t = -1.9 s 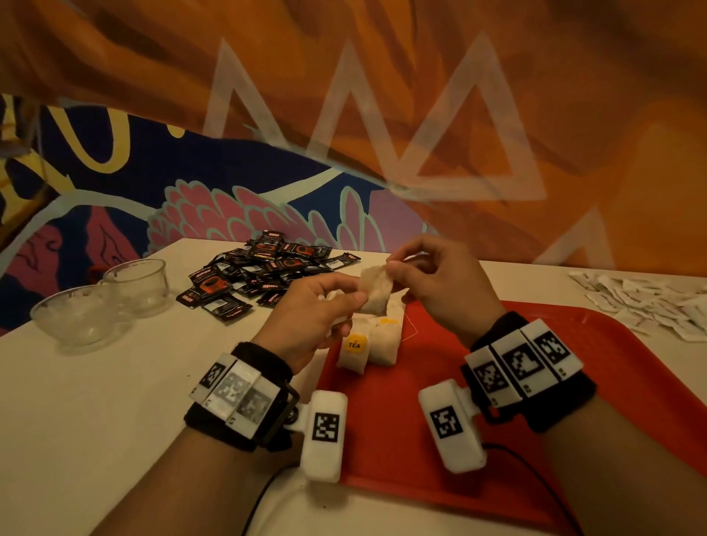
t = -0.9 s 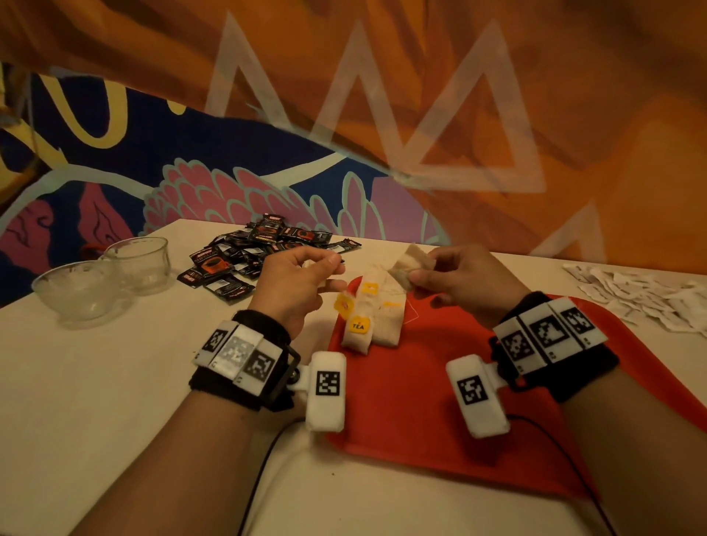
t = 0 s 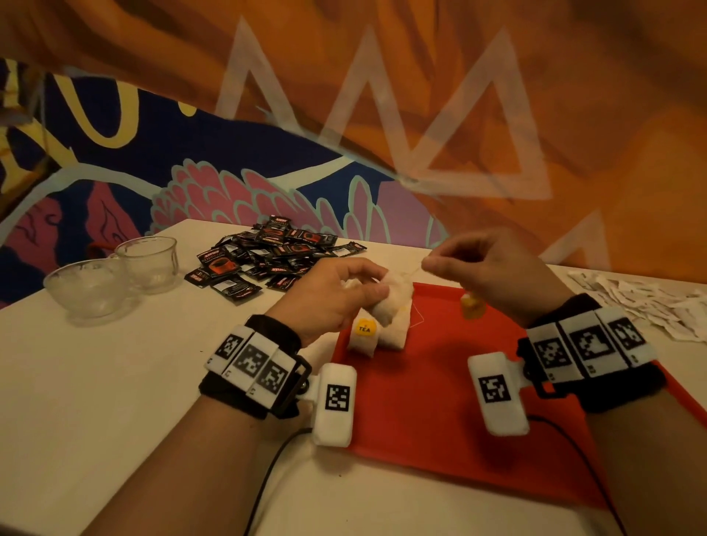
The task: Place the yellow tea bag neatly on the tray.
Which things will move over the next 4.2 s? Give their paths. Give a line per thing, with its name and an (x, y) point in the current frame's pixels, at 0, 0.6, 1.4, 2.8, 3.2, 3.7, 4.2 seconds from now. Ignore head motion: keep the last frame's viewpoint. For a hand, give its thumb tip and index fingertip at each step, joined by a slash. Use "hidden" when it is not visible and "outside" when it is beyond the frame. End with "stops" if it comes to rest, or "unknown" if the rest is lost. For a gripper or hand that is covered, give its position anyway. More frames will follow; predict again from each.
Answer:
tea bag with yellow tag: (389, 295) (392, 277) (348, 248) (344, 233) (348, 235) (397, 248) (391, 252)
left hand: (384, 287)/(388, 282) (383, 279)/(398, 269) (342, 246)/(347, 237) (340, 234)/(342, 225) (339, 234)/(339, 225) (394, 254)/(401, 235) (384, 249)/(386, 242)
right hand: (424, 261)/(426, 267) (404, 273)/(395, 275) (375, 307)/(367, 291) (377, 299)/(379, 299) (384, 305)/(388, 306) (397, 251)/(403, 253) (391, 253)/(402, 249)

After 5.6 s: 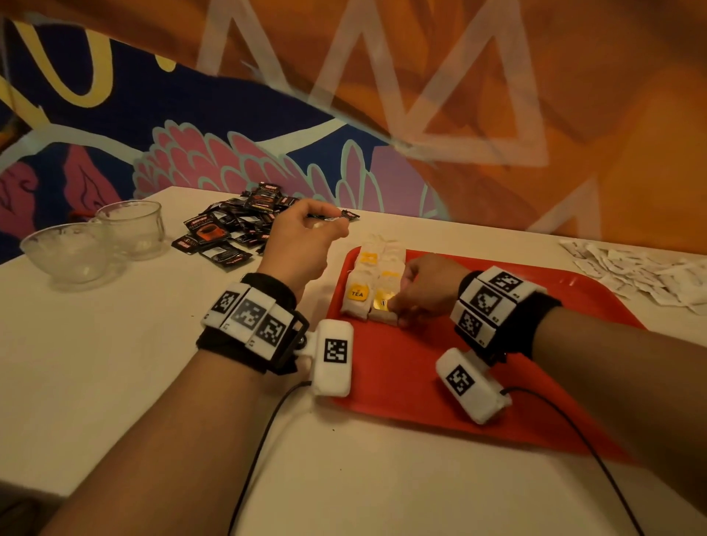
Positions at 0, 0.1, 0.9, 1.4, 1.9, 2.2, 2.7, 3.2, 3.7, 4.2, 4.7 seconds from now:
tea bag with yellow tag: hidden hidden hidden (344, 258) (385, 237) (381, 248) (380, 222) (364, 274) (355, 313) stops
left hand: (342, 221)/(340, 214) (340, 221)/(339, 213) (335, 201)/(342, 217) (343, 191)/(377, 231) (374, 228)/(368, 231) (385, 237)/(388, 223) (372, 219)/(373, 216) (343, 211)/(346, 214) (326, 212)/(325, 214) (327, 212)/(326, 217) (321, 203)/(332, 221)
right hand: (388, 307)/(398, 290) (386, 308)/(398, 292) (393, 276)/(404, 262) (350, 252)/(350, 247) (389, 222)/(386, 218) (387, 226)/(388, 214) (378, 238)/(384, 237) (365, 282)/(377, 285) (356, 314)/(366, 319) (353, 317)/(371, 312) (374, 301)/(379, 292)

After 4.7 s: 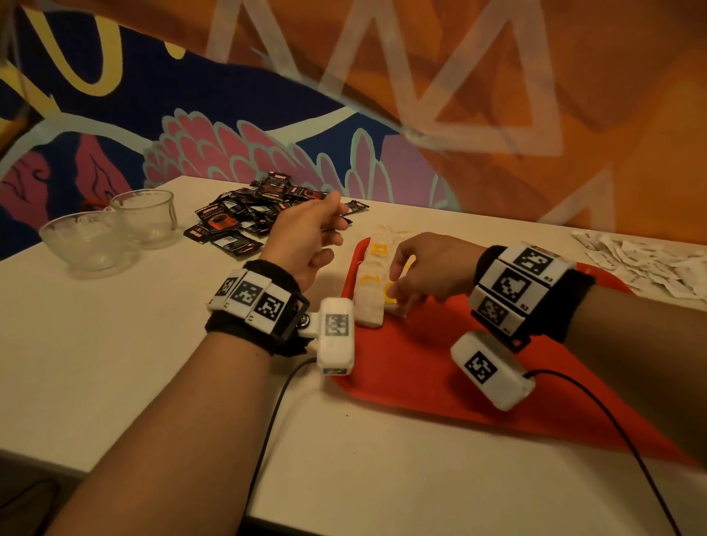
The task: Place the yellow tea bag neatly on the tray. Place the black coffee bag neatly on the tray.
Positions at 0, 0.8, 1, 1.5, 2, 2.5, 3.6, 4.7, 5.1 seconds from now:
tea bag with yellow tag: hidden (355, 260) (364, 255) (383, 232) (402, 306) (396, 308) stops
left hand: (334, 192)/(345, 210) (337, 176)/(389, 212) (345, 177)/(398, 221) (374, 214)/(378, 210) (370, 212)/(372, 215) (370, 217)/(370, 217) (365, 216)/(367, 216) (347, 210)/(348, 212) (305, 215)/(291, 204)
right hand: (385, 290)/(391, 281) (356, 243)/(364, 241) (364, 234)/(372, 234) (376, 238)/(383, 231) (399, 312)/(410, 295) (388, 312)/(409, 287) (393, 318)/(389, 305) (436, 304)/(431, 268) (415, 279)/(415, 258)

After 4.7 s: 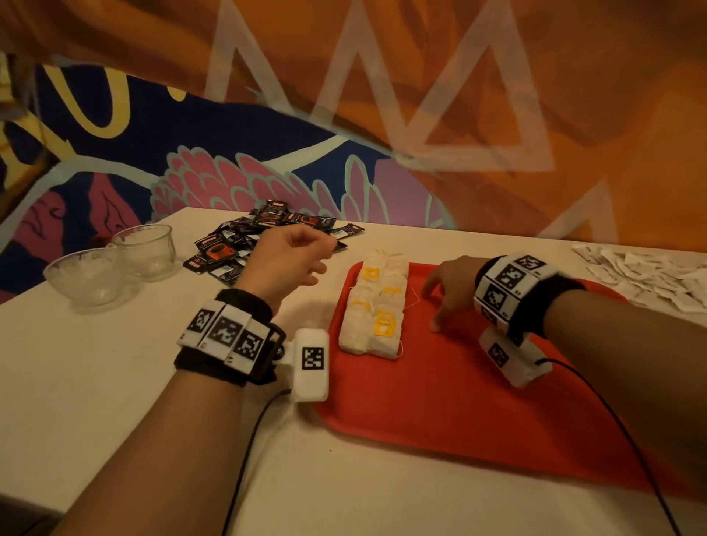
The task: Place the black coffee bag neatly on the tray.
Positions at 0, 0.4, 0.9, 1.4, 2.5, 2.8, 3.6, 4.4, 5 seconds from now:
bunch of black coffee bags: (247, 244) (247, 244) (326, 241) (326, 251) (287, 236) (293, 226) (454, 252) (528, 195) (505, 202)
left hand: (331, 239)/(333, 241) (297, 243)/(284, 232) (323, 270)/(325, 245) (313, 272)/(322, 248) (260, 234)/(284, 227) (276, 227)/(300, 212) (401, 257)/(442, 225) (468, 235)/(459, 141) (459, 216)/(448, 189)
right hand: (428, 327)/(424, 291) (404, 303)/(405, 282) (399, 308)/(398, 294) (397, 310)/(397, 296) (393, 302)/(395, 292) (355, 251)/(365, 259) (411, 242)/(409, 246) (470, 204)/(465, 191) (454, 213)/(455, 181)

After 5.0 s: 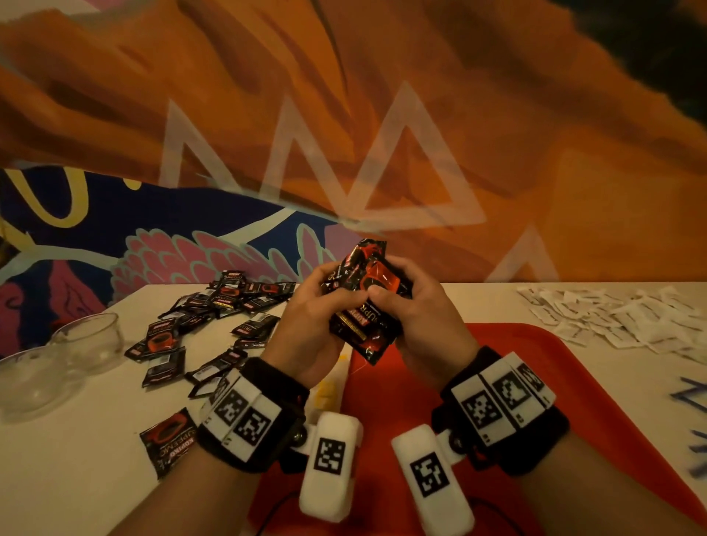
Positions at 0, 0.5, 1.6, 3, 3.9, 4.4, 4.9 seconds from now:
bunch of black coffee bags: (368, 301) (363, 287) (354, 320) (332, 338) (344, 345) (347, 336) (353, 337)
left hand: (367, 295)/(364, 266) (355, 280)/(360, 258) (345, 318)/(354, 278) (333, 294)/(367, 300) (307, 281)/(377, 295) (325, 288)/(377, 303) (327, 293)/(382, 301)
right hand: (369, 289)/(368, 258) (370, 279)/(369, 249) (380, 288)/(391, 314) (311, 400)/(327, 314) (325, 421)/(342, 338) (332, 389)/(359, 327) (337, 386)/(359, 326)

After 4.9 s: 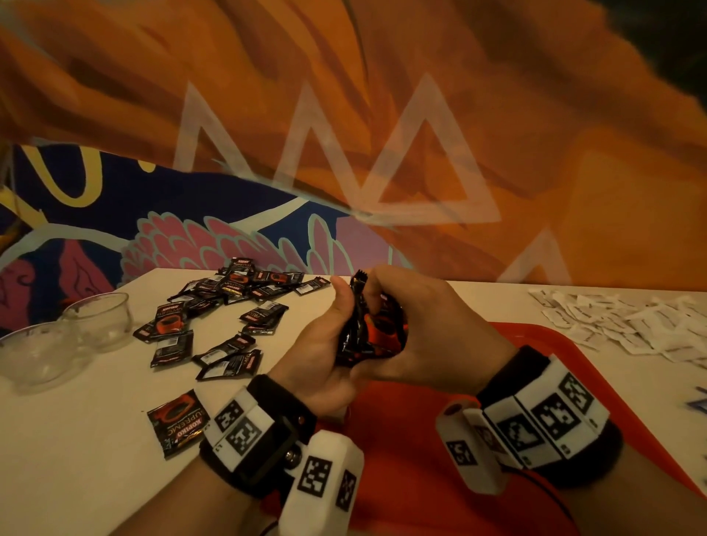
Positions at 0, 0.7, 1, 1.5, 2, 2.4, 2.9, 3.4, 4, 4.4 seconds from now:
bunch of black coffee bags: (369, 325) (365, 333) (366, 331) (349, 316) (318, 309) (292, 315) (294, 319) (294, 317) (318, 316) (308, 308)
black coffee bag: hidden hidden hidden (368, 313) (363, 319) (395, 310) (381, 320) (379, 322) hidden hidden
black coffee bag: hidden hidden hidden hidden hidden (297, 319) (298, 322) (297, 322) (333, 311) (341, 321)
left hand: (345, 279)/(399, 291) (353, 277)/(387, 294) (374, 318)/(390, 307) (369, 312)/(365, 290) (341, 282)/(348, 284) (306, 286)/(310, 289) (309, 288)/(313, 291) (301, 292)/(317, 291) (344, 305)/(345, 294) (334, 291)/(335, 289)
right hand: (351, 374)/(377, 313) (357, 376)/(377, 326) (345, 392)/(355, 297) (372, 322)/(383, 307) (372, 322)/(377, 320) (395, 317)/(414, 310) (382, 327)/(401, 327) (392, 321)/(399, 320) (336, 327)/(344, 316) (339, 337)/(345, 325)

